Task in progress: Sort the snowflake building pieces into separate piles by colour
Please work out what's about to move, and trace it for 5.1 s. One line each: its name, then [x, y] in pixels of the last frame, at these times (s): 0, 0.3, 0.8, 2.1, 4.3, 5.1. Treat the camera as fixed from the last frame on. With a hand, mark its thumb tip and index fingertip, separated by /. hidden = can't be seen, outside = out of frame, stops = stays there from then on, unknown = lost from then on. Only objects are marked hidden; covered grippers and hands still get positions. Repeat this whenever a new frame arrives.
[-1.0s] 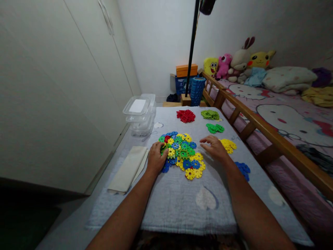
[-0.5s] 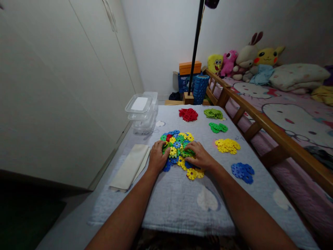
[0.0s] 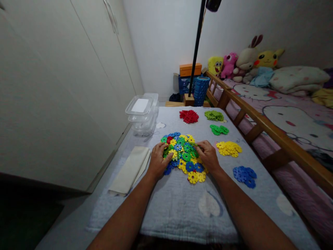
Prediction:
light green square frame piece: [197, 147] [198, 145] [198, 145] [206, 125] hidden hidden
light green square frame piece: hidden hidden hidden [179, 146] [177, 146] [195, 134]
left hand: [171, 153]/[170, 147] [173, 156]/[171, 147] [178, 154]/[178, 144] [170, 138]/[169, 135] unknown
right hand: [196, 147]/[193, 147] [202, 148]/[197, 144] [197, 148]/[199, 141] [207, 129]/[208, 127] [176, 146]/[174, 147] [196, 135]/[197, 132]

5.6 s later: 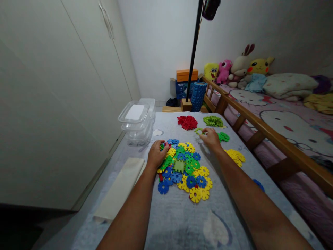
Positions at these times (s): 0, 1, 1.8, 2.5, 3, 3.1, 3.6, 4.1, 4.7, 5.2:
light green square frame piece: [198, 131] [215, 121] hidden hidden hidden hidden hidden hidden hidden hidden
light green solid square piece: [179, 167] [179, 167] [180, 163] [199, 144] [199, 143] [198, 142] [214, 119] [213, 119] hidden hidden
left hand: [167, 145]/[166, 142] [167, 146]/[167, 143] [157, 139]/[162, 139] [168, 148]/[169, 142] stops
right hand: [201, 135]/[201, 133] [216, 121]/[215, 119] [181, 170]/[176, 160] [201, 138]/[201, 142] [200, 147]/[200, 143] [200, 145]/[200, 141] [215, 121]/[216, 119] [215, 120]/[214, 117] [215, 122]/[212, 119] [214, 123]/[210, 122]

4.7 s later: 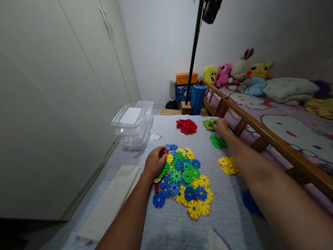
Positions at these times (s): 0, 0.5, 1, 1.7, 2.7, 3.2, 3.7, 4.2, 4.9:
red plastic connector piece: [165, 151] [165, 151] [165, 151] [165, 151] [165, 151] [167, 151] [184, 135] [175, 130] [175, 130]
left hand: [166, 155]/[167, 149] [166, 154]/[166, 149] [166, 155]/[166, 149] [166, 154]/[166, 149] [155, 144]/[160, 145] [157, 145]/[160, 145] [165, 152]/[167, 150] stops
right hand: [216, 126]/[212, 124] [214, 128]/[210, 126] [209, 131]/[205, 130] unknown

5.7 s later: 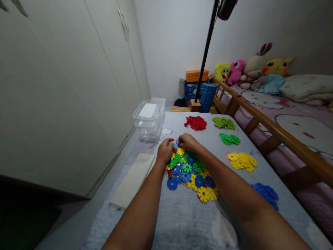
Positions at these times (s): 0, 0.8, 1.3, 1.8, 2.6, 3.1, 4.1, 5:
red plastic connector piece: [180, 144] [190, 125] hidden hidden hidden hidden hidden hidden
red plastic connector piece: [174, 150] [174, 150] [174, 150] [174, 151] [174, 143] [184, 131] [188, 124] hidden
left hand: [172, 142]/[174, 140] [170, 143]/[173, 140] [171, 143]/[174, 140] [173, 154]/[176, 150] [174, 145]/[177, 144] [185, 134]/[186, 132] [186, 130]/[189, 126] [167, 174]/[177, 159]
right hand: [180, 145]/[179, 144] [188, 127]/[191, 125] [200, 135]/[200, 133] [202, 145]/[199, 144] stops

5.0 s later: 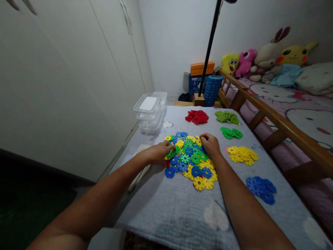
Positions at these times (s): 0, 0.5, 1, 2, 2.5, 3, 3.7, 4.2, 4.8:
red plastic connector piece: [168, 164] [173, 146] [172, 148] [188, 120] [190, 117] hidden hidden hidden hidden
red plastic connector piece: hidden hidden hidden hidden hidden hidden [173, 155] [175, 149] [184, 125]
left hand: [166, 164]/[176, 151] [174, 146]/[175, 143] [169, 151]/[170, 150] [188, 124]/[188, 123] [191, 119]/[190, 121] [186, 124]/[187, 121] [171, 157]/[176, 156] [170, 149]/[172, 149] [181, 128]/[181, 128]

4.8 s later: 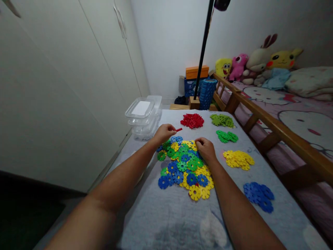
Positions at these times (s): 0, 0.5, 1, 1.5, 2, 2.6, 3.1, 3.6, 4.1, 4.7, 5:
red plastic connector piece: [178, 130] [181, 122] hidden hidden hidden hidden hidden hidden hidden hidden hidden
red plastic connector piece: hidden hidden hidden hidden hidden [196, 176] [195, 166] [183, 125] [186, 118] hidden hidden
left hand: [176, 133]/[176, 133] [182, 124]/[181, 124] unknown

